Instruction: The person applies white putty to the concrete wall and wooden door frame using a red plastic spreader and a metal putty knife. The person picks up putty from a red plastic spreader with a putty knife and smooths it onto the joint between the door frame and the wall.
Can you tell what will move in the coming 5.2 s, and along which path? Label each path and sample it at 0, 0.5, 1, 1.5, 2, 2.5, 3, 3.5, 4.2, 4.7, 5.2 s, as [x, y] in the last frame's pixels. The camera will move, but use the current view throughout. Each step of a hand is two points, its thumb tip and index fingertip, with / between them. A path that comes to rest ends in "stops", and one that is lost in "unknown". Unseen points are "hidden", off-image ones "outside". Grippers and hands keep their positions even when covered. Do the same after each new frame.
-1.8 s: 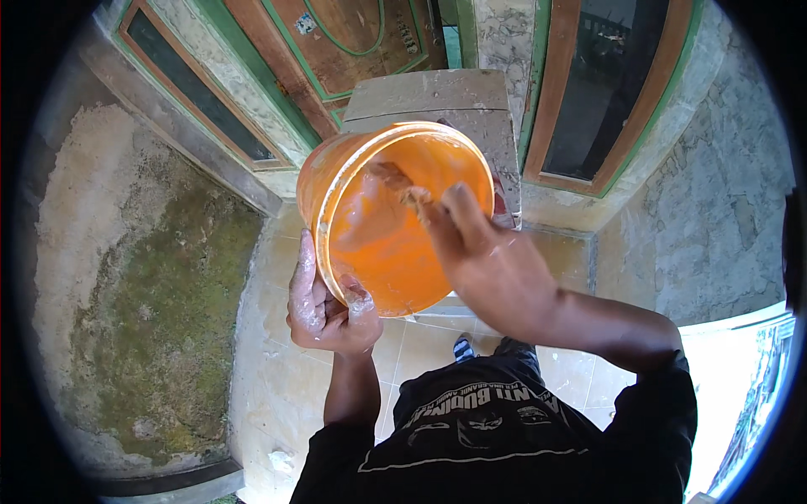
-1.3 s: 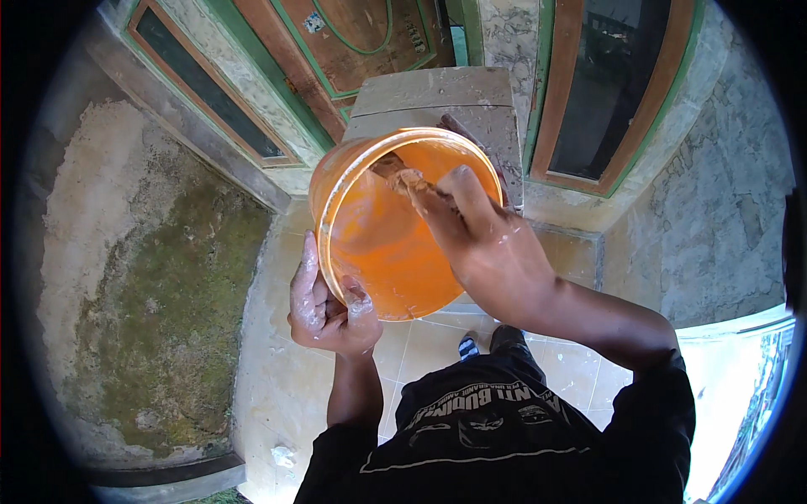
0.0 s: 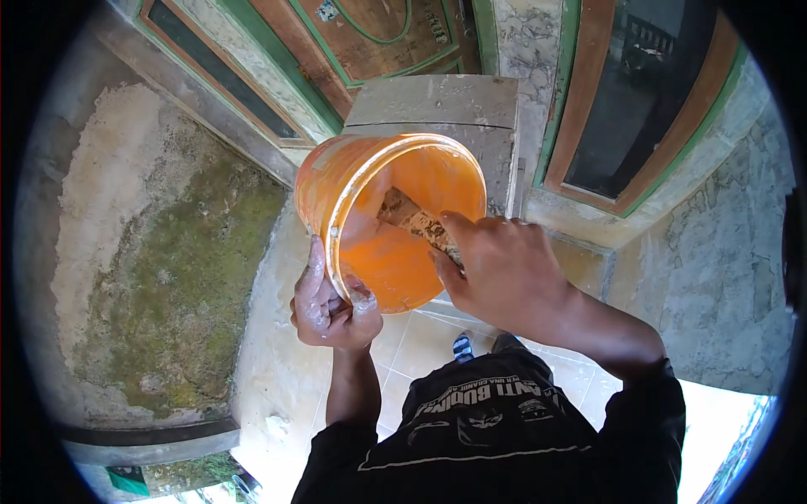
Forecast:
orange plastic bucket: [391, 219] [453, 173] [470, 179] [463, 184] [387, 169] [350, 159] stops
metal putty knife: [426, 226] [447, 211] [486, 194] [501, 186] [481, 127] [425, 114] [453, 155] [480, 170] [475, 166] [544, 246] [565, 173]
red plastic spreader: [485, 251] [485, 251] [485, 251] [485, 251] [485, 251] [485, 251] [485, 251] [445, 241] [478, 222] [515, 212] [555, 189]
left hand: [355, 277]/[308, 244] [404, 245]/[342, 216] [396, 238]/[345, 221] [385, 233]/[349, 204] [309, 169]/[301, 159] [283, 160]/[280, 164] [377, 227]/[388, 257] [417, 259]/[409, 256] [500, 267]/[473, 237] [523, 265]/[497, 231] [535, 257]/[470, 195]
right hand: [443, 264]/[461, 243] [468, 250]/[474, 221] [521, 229]/[518, 192] [543, 213]/[526, 190] [547, 135]/[515, 134] [471, 153]/[462, 109] [490, 188]/[484, 150] [500, 211]/[498, 174] [499, 257]/[487, 213] [525, 244]/[522, 212] [561, 244]/[570, 209]

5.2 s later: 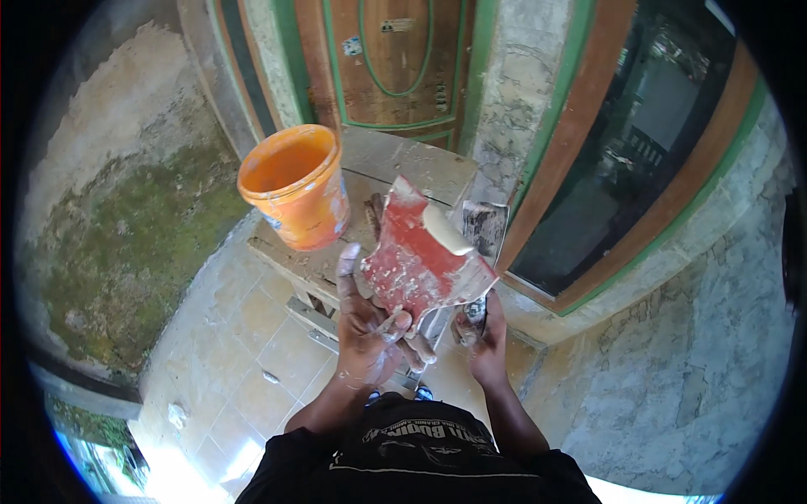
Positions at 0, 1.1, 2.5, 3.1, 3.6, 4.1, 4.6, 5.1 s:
metal putty knife: [480, 256] [550, 433] [522, 460] [493, 459] [506, 477] [511, 485] [546, 482] [588, 473]
red plastic spreader: [422, 258] [583, 384] [531, 426] [473, 448] [484, 433] [550, 432] [592, 456] [595, 468]
left hand: [404, 316]/[372, 250] [549, 391]/[559, 354] [493, 422]/[512, 397] [456, 428]/[474, 406] [461, 412]/[486, 389] [513, 425]/[528, 380] [546, 447]/[561, 415] [559, 454]/[583, 427]
right hand: [459, 319]/[475, 289] [554, 430]/[553, 409] [501, 473]/[523, 471] [491, 468]/[496, 476] [504, 493]/[507, 499] outside/[506, 501] [527, 502]/[541, 495] [571, 491]/[582, 482]

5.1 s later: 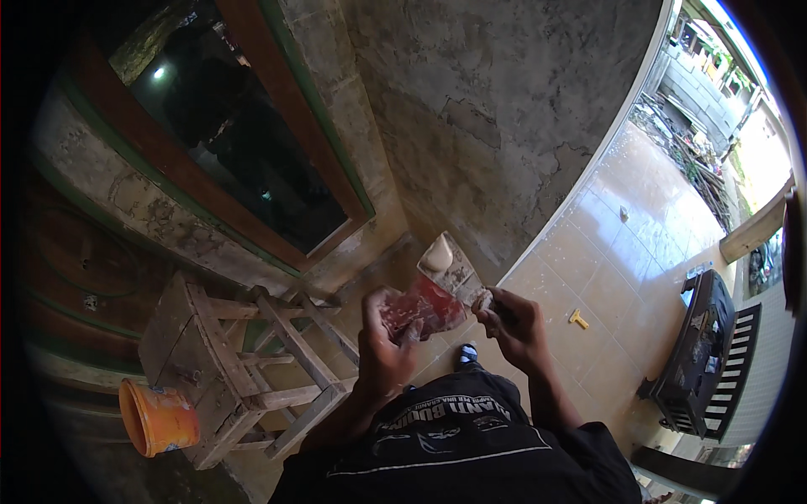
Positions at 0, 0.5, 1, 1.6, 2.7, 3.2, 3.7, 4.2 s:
metal putty knife: [470, 289] [460, 257] [491, 249] [463, 227] [262, 205] [239, 209] [229, 189] [213, 186]
red plastic spreader: [425, 307] [424, 294] [393, 254] [422, 253] [210, 252] [191, 239] [218, 220] [210, 222]
left hand: [415, 322]/[393, 291] [407, 297]/[392, 263] [397, 272]/[353, 253] [415, 267]/[395, 240] [210, 268]/[194, 270] [198, 244]/[183, 251] [219, 230]/[204, 232] [207, 234]/[197, 237]
right hand: [480, 316]/[480, 297] [485, 262]/[485, 251] [506, 257]/[500, 254] [475, 231]/[468, 233] [270, 207]/[268, 202] [246, 205]/[243, 203] [233, 185]/[232, 189] [220, 180]/[219, 186]

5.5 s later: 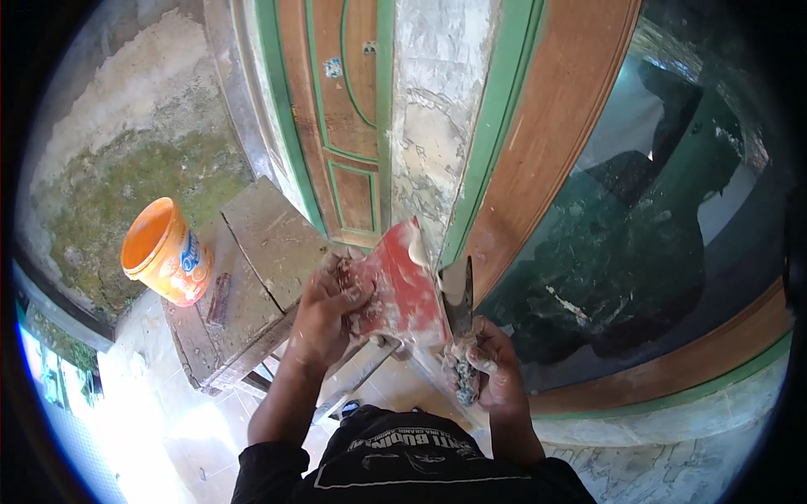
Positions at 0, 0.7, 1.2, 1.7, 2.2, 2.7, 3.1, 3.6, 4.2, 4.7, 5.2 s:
metal putty knife: [462, 334] [482, 312] [485, 300] [493, 296] [493, 296] [493, 301] [501, 311] [516, 321] [523, 333] stops
red plastic spreader: [397, 289] [396, 38] outside outside outside outside outside outside outside outside outside
left hand: [364, 283]/[364, 259] [353, 16]/[357, 1] outside outside outside outside outside outside outside outside outside
right hand: [474, 348]/[472, 344] [495, 327]/[485, 320] [492, 315]/[489, 310] [498, 314]/[494, 309] [495, 314]/[493, 306] [497, 319]/[494, 313] [503, 327]/[500, 324] [517, 340]/[518, 330] [526, 351]/[525, 342] [526, 352]/[525, 345] [525, 349]/[518, 340]

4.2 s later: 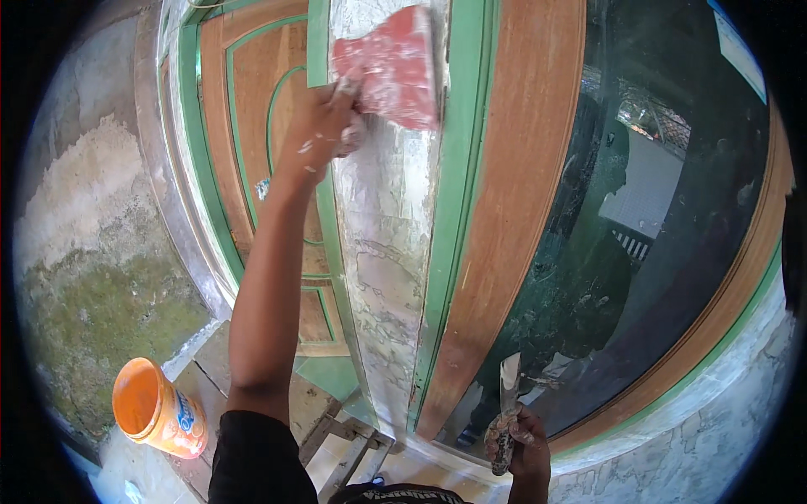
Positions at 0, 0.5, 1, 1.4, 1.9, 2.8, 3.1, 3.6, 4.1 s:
metal putty knife: [508, 413] [511, 414] [506, 414] [498, 414] [487, 402] [496, 331] [484, 335] [484, 386] [524, 383]
red plastic spreader: [390, 69] [397, 76] [383, 77] [316, 84] [298, 96] [456, 358] [441, 347] [384, 215] outside
left hand: [357, 74]/[360, 119] [360, 78]/[363, 113] [345, 82]/[352, 109] [299, 97]/[307, 122] [282, 111]/[292, 118] [422, 375]/[409, 367] [396, 364]/[398, 353] [311, 254]/[332, 213] outside/[333, 33]
right hand: [516, 427]/[513, 418] [516, 427]/[513, 421] [514, 426]/[506, 421] [506, 426]/[500, 420] [494, 422]/[492, 411] [458, 380]/[483, 360] [449, 393]/[473, 380] [470, 413]/[491, 399] [509, 402]/[525, 394]

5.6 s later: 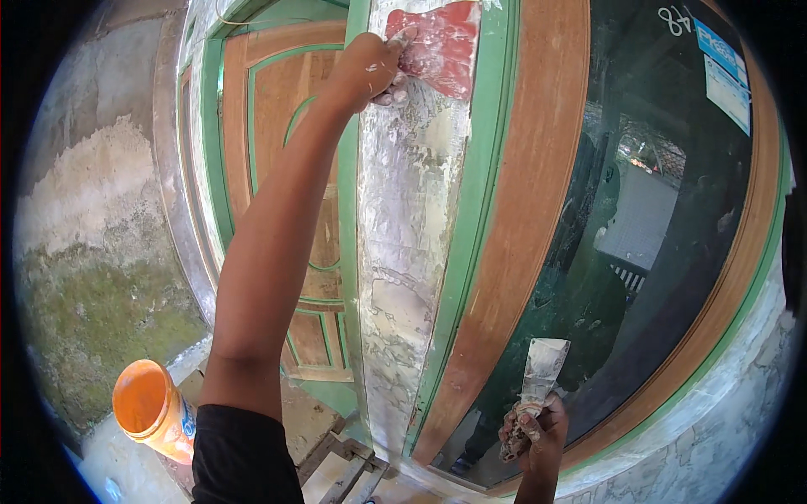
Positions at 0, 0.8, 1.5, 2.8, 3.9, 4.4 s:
metal putty knife: [533, 398] [547, 404] [535, 402] [504, 382] [488, 382] [477, 387]
red plastic spreader: [436, 48] [386, 53] [387, 176] [431, 335] [442, 393] [401, 339]
left hand: [398, 36]/[379, 71] [357, 49]/[353, 85] [291, 92]/[346, 143] [391, 360]/[383, 356] [401, 388]/[398, 382] [343, 328]/[357, 318]
right hand: [523, 414]/[534, 402] [536, 420]/[546, 408] [525, 416]/[536, 411] [493, 401]/[506, 396] [477, 389]/[495, 381] [470, 395]/[485, 390]

